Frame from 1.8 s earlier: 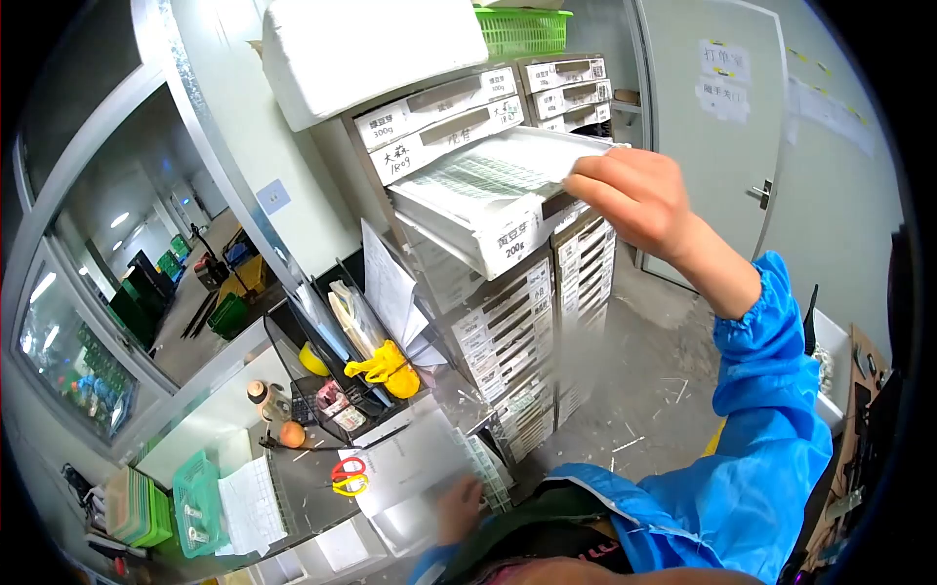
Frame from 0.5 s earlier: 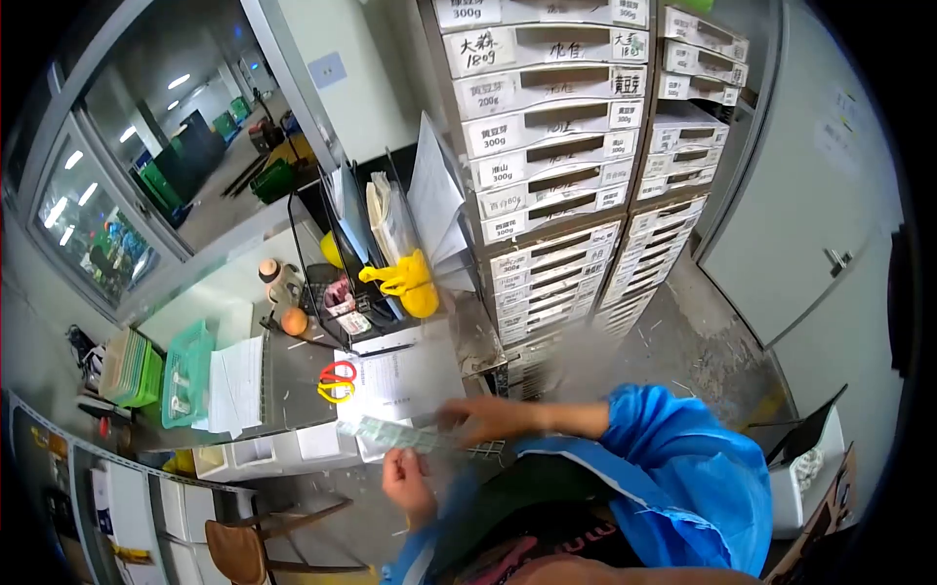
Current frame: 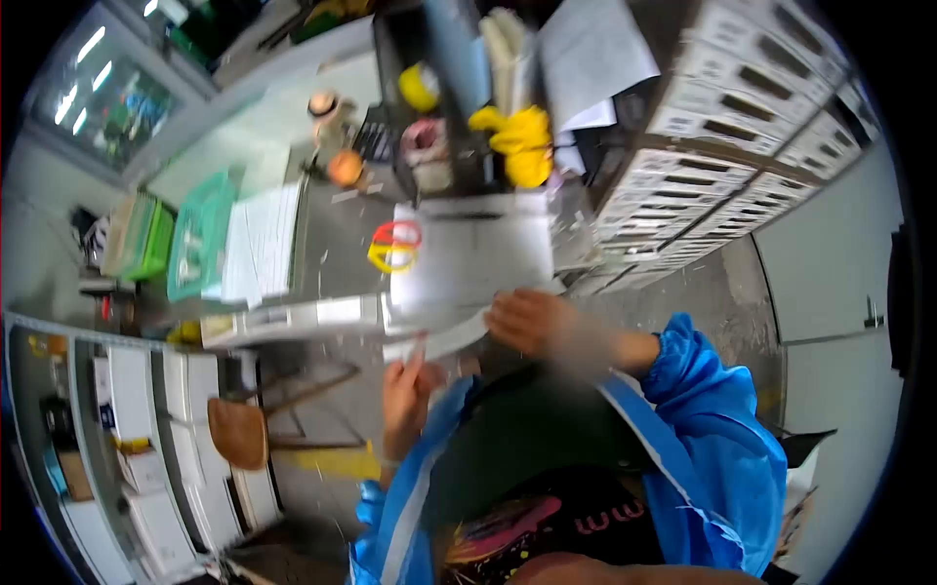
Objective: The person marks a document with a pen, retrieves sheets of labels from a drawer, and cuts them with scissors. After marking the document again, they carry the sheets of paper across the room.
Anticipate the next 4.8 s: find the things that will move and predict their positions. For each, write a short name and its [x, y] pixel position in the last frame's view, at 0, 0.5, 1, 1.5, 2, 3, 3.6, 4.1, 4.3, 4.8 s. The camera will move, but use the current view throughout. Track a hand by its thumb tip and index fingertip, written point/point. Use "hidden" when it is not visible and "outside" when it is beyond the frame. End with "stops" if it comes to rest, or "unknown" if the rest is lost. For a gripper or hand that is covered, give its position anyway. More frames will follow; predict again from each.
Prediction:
black pen on a coiled cord: [466, 216] [446, 215] [484, 241] [490, 243] [491, 246] [491, 248] [494, 249] [498, 245] [498, 244] hidden
strip of green-printed labels: [436, 341] [401, 281] [416, 276] [419, 274] [422, 273] [424, 274] [426, 274] [428, 274] [428, 275] hidden
left hand: [414, 356]/[431, 365] [413, 283]/[412, 278] [419, 272]/[413, 272] [427, 266]/[416, 261] [428, 267]/[418, 257] [427, 269]/[416, 259] [427, 269]/[418, 260] [428, 271]/[418, 261] [428, 270]/[418, 261] [384, 275]/[376, 262]
right hand: [512, 342]/[495, 325] [479, 218]/[477, 215] [471, 250]/[475, 244] [462, 255]/[471, 250] [465, 254]/[471, 252] [464, 257]/[474, 254] [468, 258]/[476, 254] [471, 255]/[480, 250] [472, 255]/[481, 250] [473, 240]/[481, 237]

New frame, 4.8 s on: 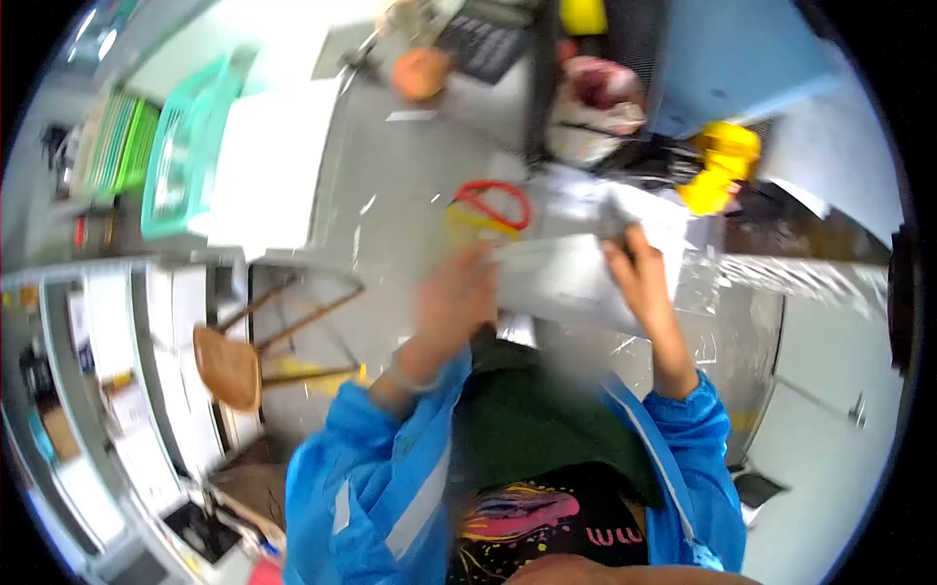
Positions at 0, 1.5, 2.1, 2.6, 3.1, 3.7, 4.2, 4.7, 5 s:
printed form with a table: [578, 263] [704, 381] stops
left hand: [473, 271]/[464, 246] [388, 209]/[356, 173] [535, 277]/[526, 238] unknown

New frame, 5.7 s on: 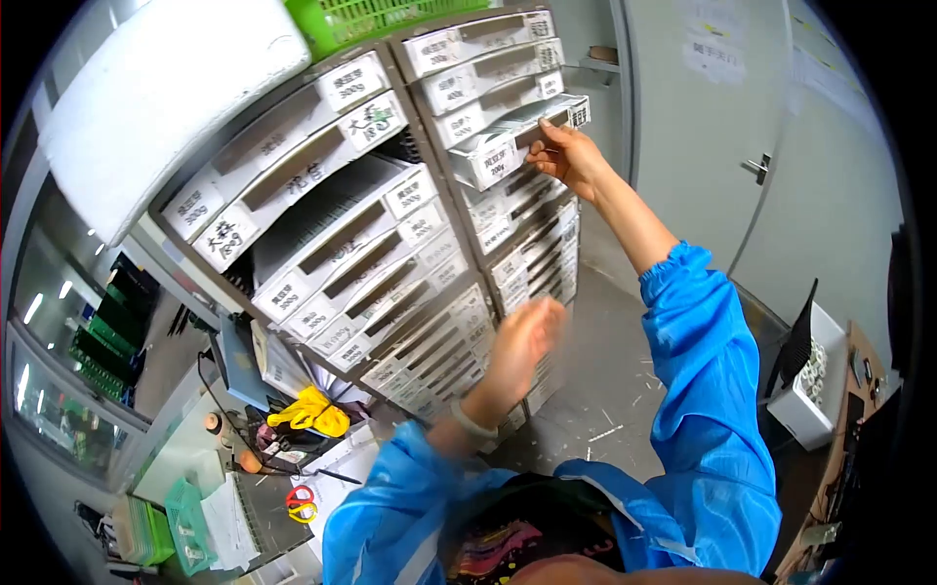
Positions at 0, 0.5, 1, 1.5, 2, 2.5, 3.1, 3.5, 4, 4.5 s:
white label drawer marked 200g: [520, 142] hidden hidden hidden hidden hidden [457, 115] stops
white drawer with green label scraps: hidden hidden hidden hidden hidden hidden [549, 332] [549, 332] [552, 324] [571, 331]
left hand: [538, 302]/[558, 311] [412, 489]/[417, 488] [376, 546]/[379, 544] [340, 527]/[321, 511] [350, 527]/[329, 506] [348, 525]/[335, 509] [450, 497]/[443, 514] [521, 464]/[518, 479] [562, 444]/[554, 454] [575, 440]/[569, 440]
right hand: [545, 120]/[542, 138] [464, 325]/[456, 328] [308, 566]/[282, 561] [335, 481]/[334, 472] [337, 480]/[338, 473] [364, 503]/[361, 491] [526, 456]/[531, 450] [563, 428]/[562, 423] [554, 318]/[552, 321] [590, 344]/[594, 344]

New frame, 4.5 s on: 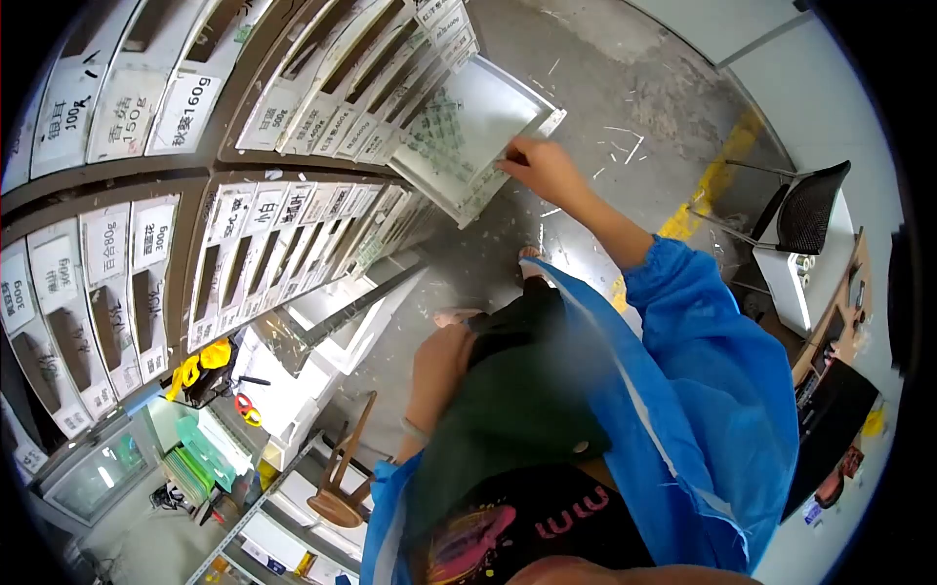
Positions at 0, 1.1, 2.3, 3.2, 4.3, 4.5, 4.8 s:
white drawer with green label scraps: [471, 139] [462, 142] [462, 142] [444, 144] hidden hidden hidden
small piece of green labels: hidden [481, 217] [446, 330] [380, 358] hidden hidden hidden
left hand: [473, 340]/[466, 337] [462, 344]/[454, 323] [441, 336]/[437, 330] [364, 352]/[369, 346] [271, 429]/[259, 425] [265, 419]/[259, 416] [266, 415]/[259, 411]
right hand: [501, 169]/[511, 163] [478, 222]/[474, 210] [452, 326]/[446, 320] [472, 147]/[477, 138] [264, 411]/[259, 401] [258, 387]/[252, 377] [247, 406]/[247, 401]

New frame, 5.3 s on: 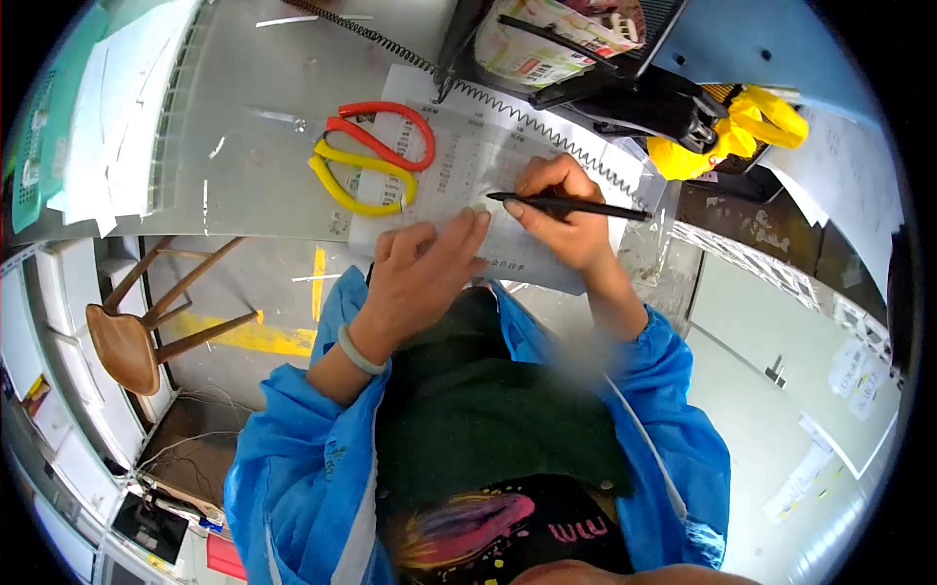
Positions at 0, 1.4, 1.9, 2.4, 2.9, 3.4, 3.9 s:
black pen on a coiled cord: [568, 205] [564, 222] [566, 222] [581, 211] [530, 168] [516, 127] [516, 127]
printed form with a table: [490, 187] [490, 187] [490, 187] [490, 187] [490, 187] [502, 205] [511, 206]
left hand: [468, 262]/[479, 222] [478, 266]/[479, 219] [475, 265]/[478, 222] [473, 266]/[479, 222] [448, 267]/[457, 230] [432, 280]/[446, 253] [340, 352]/[332, 333]
right hand: [511, 207]/[528, 196] [505, 212]/[524, 205] [507, 214]/[526, 207] [516, 204]/[539, 202] [542, 213]/[552, 175] [485, 272]/[489, 227] [421, 312]/[410, 300]

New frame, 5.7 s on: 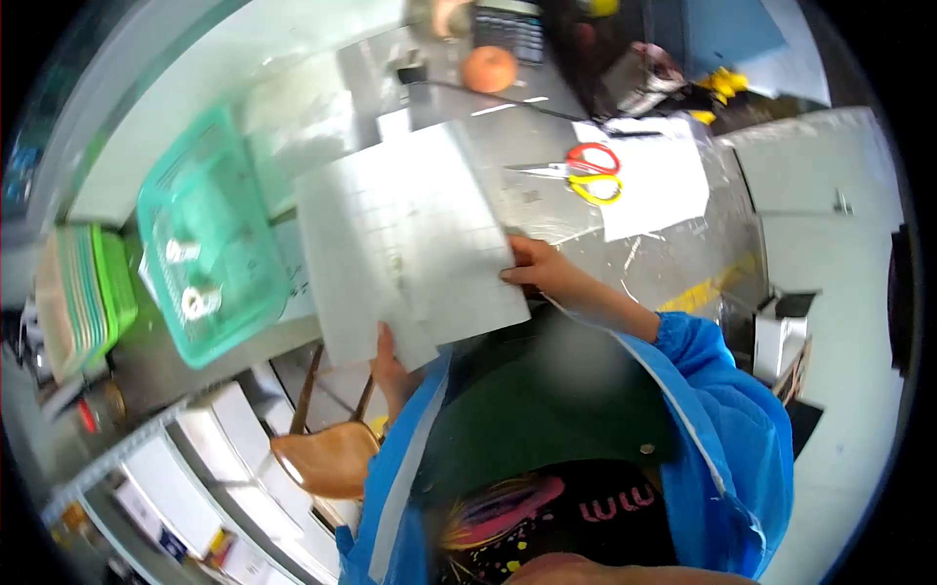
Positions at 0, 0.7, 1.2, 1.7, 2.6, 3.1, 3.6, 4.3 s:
stack of white label sheets: [410, 246] [520, 245] [697, 302] [758, 290] [820, 200] [809, 116] [778, 50] [785, 49]
left hand: [404, 338]/[387, 321] [469, 329]/[463, 311] [664, 354]/[657, 334] [760, 316]/[754, 302] [820, 206]/[818, 198] [812, 130]/[812, 122] [786, 68]/[784, 58] [797, 67]/[797, 72]
right hand: [504, 278]/[487, 254] [613, 336]/[604, 299] [732, 385]/[725, 366] [768, 367]/[759, 363] [813, 262]/[810, 260] [807, 177]/[804, 174] [789, 99]/[785, 98] [783, 76]/[777, 73]

